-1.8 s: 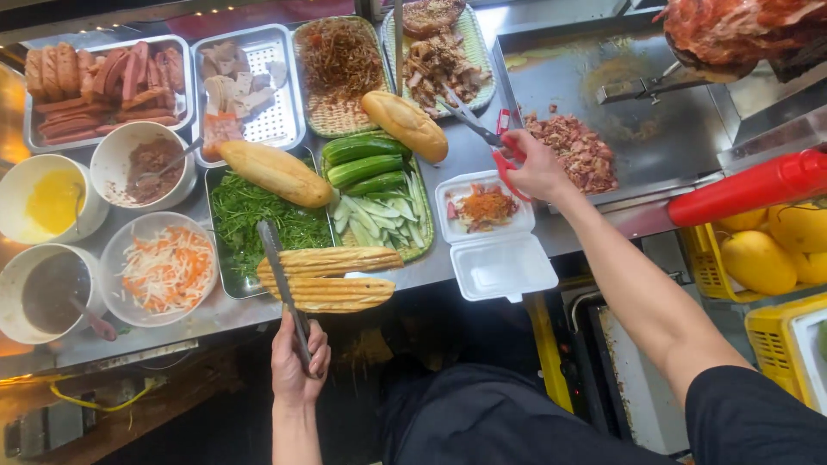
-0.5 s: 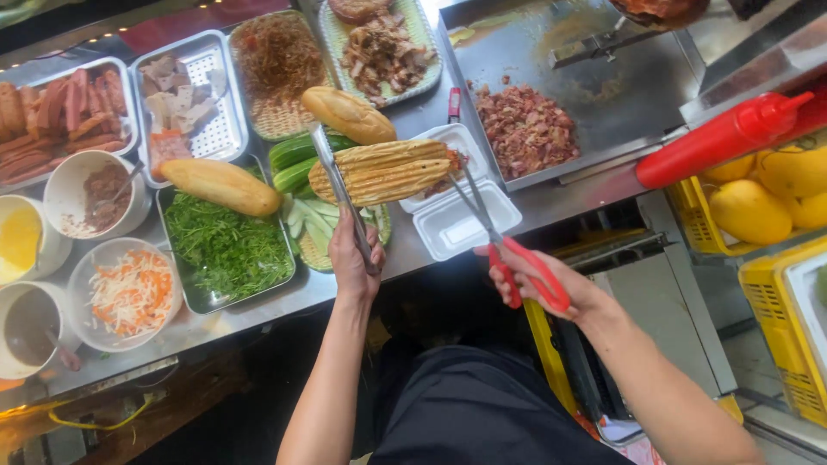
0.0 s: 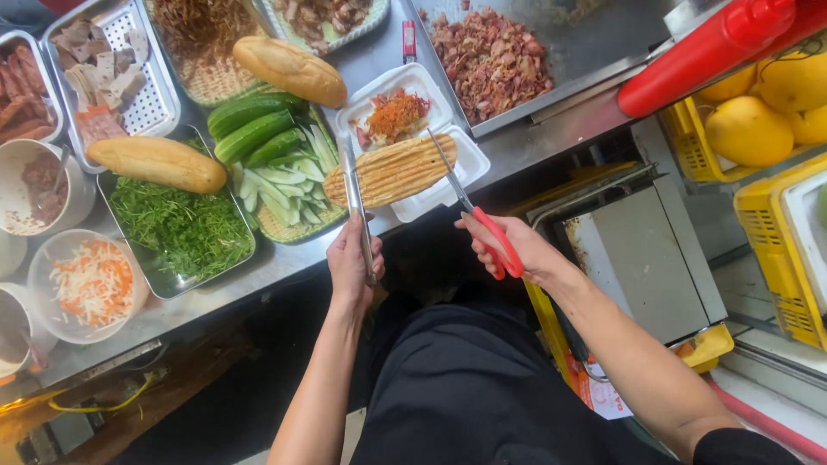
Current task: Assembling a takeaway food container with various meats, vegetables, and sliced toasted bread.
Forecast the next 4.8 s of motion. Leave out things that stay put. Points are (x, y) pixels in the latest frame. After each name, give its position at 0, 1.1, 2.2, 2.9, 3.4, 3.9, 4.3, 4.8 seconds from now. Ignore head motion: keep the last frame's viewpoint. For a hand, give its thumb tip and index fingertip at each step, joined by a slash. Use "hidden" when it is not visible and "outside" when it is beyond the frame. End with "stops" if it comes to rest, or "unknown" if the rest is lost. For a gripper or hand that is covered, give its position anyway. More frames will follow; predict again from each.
metal tongs: (357, 207) (373, 219) (384, 206) (381, 202) (375, 213) (383, 202) (394, 190) (360, 169)
red-handled scissors: (470, 213) (470, 217) (466, 232) (476, 233) (454, 231) (498, 229) stops
toasted ridged bread: (390, 172) (400, 186) (399, 178) (387, 175) (387, 183) (406, 194) (421, 191) (390, 156)
left hand: (354, 216)/(374, 218) (368, 225)/(384, 235) (378, 216)/(394, 228) (381, 212)/(399, 217) (375, 219)/(394, 222) (373, 214)/(389, 224) (383, 202)/(397, 214) (358, 185)/(376, 189)
right hand: (473, 225)/(459, 229) (467, 226)/(458, 239) (469, 239)/(457, 251) (477, 237)/(463, 253) (453, 238)/(446, 253) (502, 235)/(491, 248) (499, 239)/(485, 246) (495, 247)/(489, 252)

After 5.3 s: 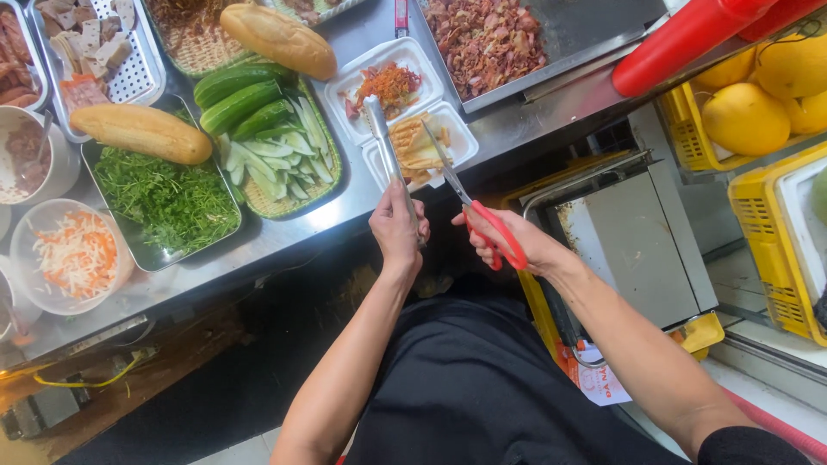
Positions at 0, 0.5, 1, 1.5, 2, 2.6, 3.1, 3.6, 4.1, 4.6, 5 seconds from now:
metal tongs: (393, 168) (402, 175) (384, 170) (389, 165) (380, 175) (423, 191) (430, 210) (400, 224) (395, 230) (381, 207) (395, 174)
red-handled scissors: (470, 204) (465, 195) (468, 199) (451, 204) (454, 210) (478, 190) (477, 185) (482, 187) (473, 190) (493, 190) (552, 107)
toasted ridged bread: (412, 145) (421, 155) (400, 143) (403, 142) (391, 147) (420, 160) stops
left hand: (395, 182)/(412, 183) (406, 187)/(425, 198) (385, 170)/(404, 176) (390, 175)/(409, 178) (379, 178)/(398, 181) (420, 199)/(438, 204) (429, 220)/(445, 227) (394, 231)/(411, 237) (387, 231)/(403, 243) (377, 218)/(372, 245) (396, 202)/(397, 225)
right hand: (471, 215)/(455, 225) (470, 199)/(454, 217) (466, 209)/(460, 226) (447, 208)/(440, 227) (453, 217)/(447, 234) (479, 202)/(468, 214) (481, 192)/(469, 207) (486, 192)/(478, 211) (477, 200)/(469, 220) (490, 204)/(495, 220) (540, 145)/(572, 120)

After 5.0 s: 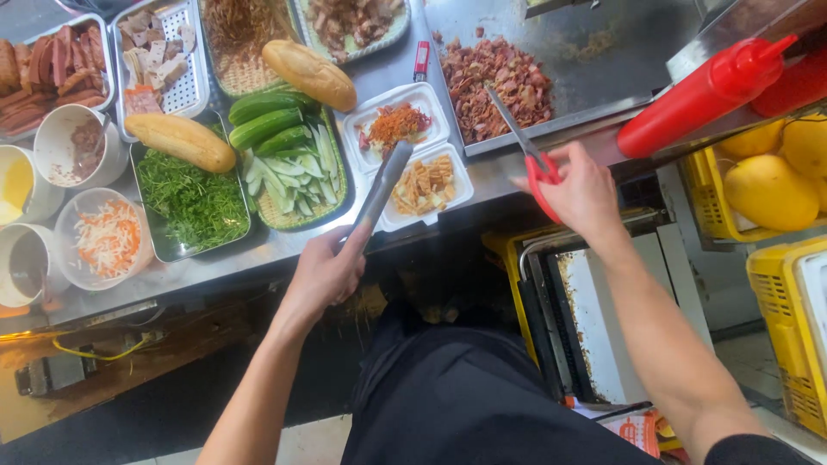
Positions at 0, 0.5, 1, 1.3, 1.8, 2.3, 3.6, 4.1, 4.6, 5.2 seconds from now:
metal tongs: (377, 200) (469, 134) (500, 120) stops
red-handled scissors: (530, 152) (487, 103) stops
red squeeze bottle: (702, 99) (653, 97) (647, 119) (482, 171) (342, 214) (388, 195) (684, 98) (702, 95) (614, 111) (614, 111)
red squeeze bottle: (791, 88) (791, 88) (791, 88) (791, 88) (791, 88) (791, 88) (791, 88) outside (588, 152) (284, 174)
left hand: (369, 225)/(371, 247) (490, 139)/(462, 143) (379, 221)/(371, 209) (369, 215)/(366, 196) (365, 220)/(366, 201) (350, 227)/(355, 211) (703, 127)/(663, 84) (691, 138)/(653, 66) (330, 207)/(314, 192) (333, 219)/(338, 209)
right hand: (514, 186)/(547, 166) (633, 134)/(605, 144) (684, 118)/(636, 106) (515, 177)/(524, 143) (368, 221)/(388, 191) (401, 209)/(427, 181) (683, 155)/(647, 153) outside/(818, 27) (654, 151)/(654, 108) (315, 183)/(344, 118)

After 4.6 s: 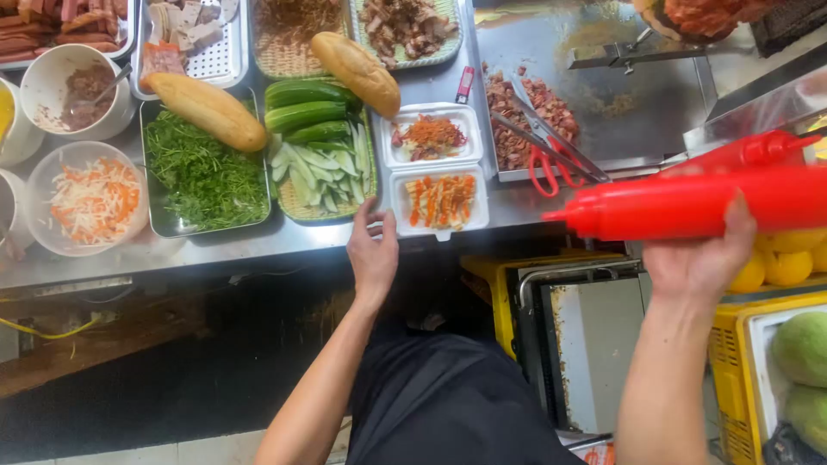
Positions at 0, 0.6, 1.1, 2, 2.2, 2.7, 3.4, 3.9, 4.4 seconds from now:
red squeeze bottle: (698, 207) (500, 173) (454, 182) (517, 179) (531, 184) (541, 175) (714, 219) outside hidden
left hand: (390, 214)/(373, 195) (378, 225)/(379, 215) (374, 214)/(378, 206) (370, 219)/(372, 211) (372, 220)/(374, 212) (367, 220)/(368, 209) (718, 245)/(707, 175) (579, 289)/(576, 282) (461, 264)/(460, 255)
right hand: (758, 216)/(751, 177) (450, 190)/(499, 132) (416, 203)/(444, 175) (474, 197)/(513, 170) (484, 191)/(525, 165) (510, 175)/(549, 157) (661, 264)/(689, 241) (787, 170)/outside (801, 241)/(797, 241)

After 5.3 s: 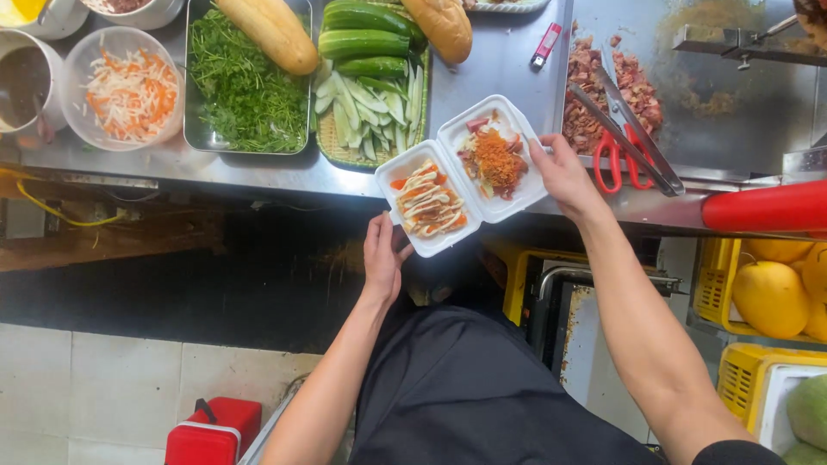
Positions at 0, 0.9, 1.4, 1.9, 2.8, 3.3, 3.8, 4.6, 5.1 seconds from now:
white foam clamshell container: (461, 177) (501, 134) (523, 147) (537, 144) (531, 161) (562, 189) (567, 203) (580, 233) (580, 233)
left hand: (388, 219)/(399, 220) (505, 156)/(485, 118) (500, 152)/(516, 114) (530, 185)/(533, 134) (530, 153)/(530, 140) (565, 205)/(537, 150) unknown
right hand: (528, 148)/(528, 147) (528, 177)/(551, 135) (576, 163)/(570, 137) (580, 159)/(587, 124) (542, 177)/(560, 155) (550, 212)/(579, 200) outside outside outside

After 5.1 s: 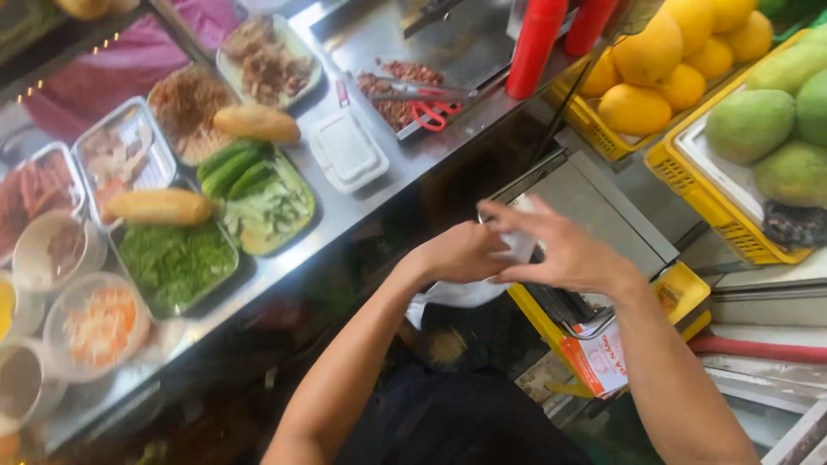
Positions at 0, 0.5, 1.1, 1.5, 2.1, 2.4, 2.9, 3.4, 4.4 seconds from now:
white foam clamshell container: (348, 150) (348, 150) (348, 150) (348, 150) (348, 150) (348, 150) (348, 150) (258, 148) (210, 145)
clear plastic bag: (472, 274) (399, 196) (437, 207) (381, 244) (345, 180) (295, 148) (226, 193) (199, 222) (249, 187)
left hand: (504, 269)/(496, 265) (373, 258)/(381, 237) (406, 186)/(412, 191) (373, 211)/(375, 213) (333, 191)/(342, 185) (196, 182)/(201, 185) (171, 257)/(153, 261) (144, 228)/(138, 229) (257, 234)/(269, 228)
right hand: (495, 282)/(481, 211) (458, 169)/(450, 170) (474, 169)/(521, 136) (395, 159)/(394, 151) (370, 143)/(375, 139) (373, 110)/(381, 105) (279, 152)/(274, 135) (291, 163)/(308, 157) (274, 193)/(265, 194)

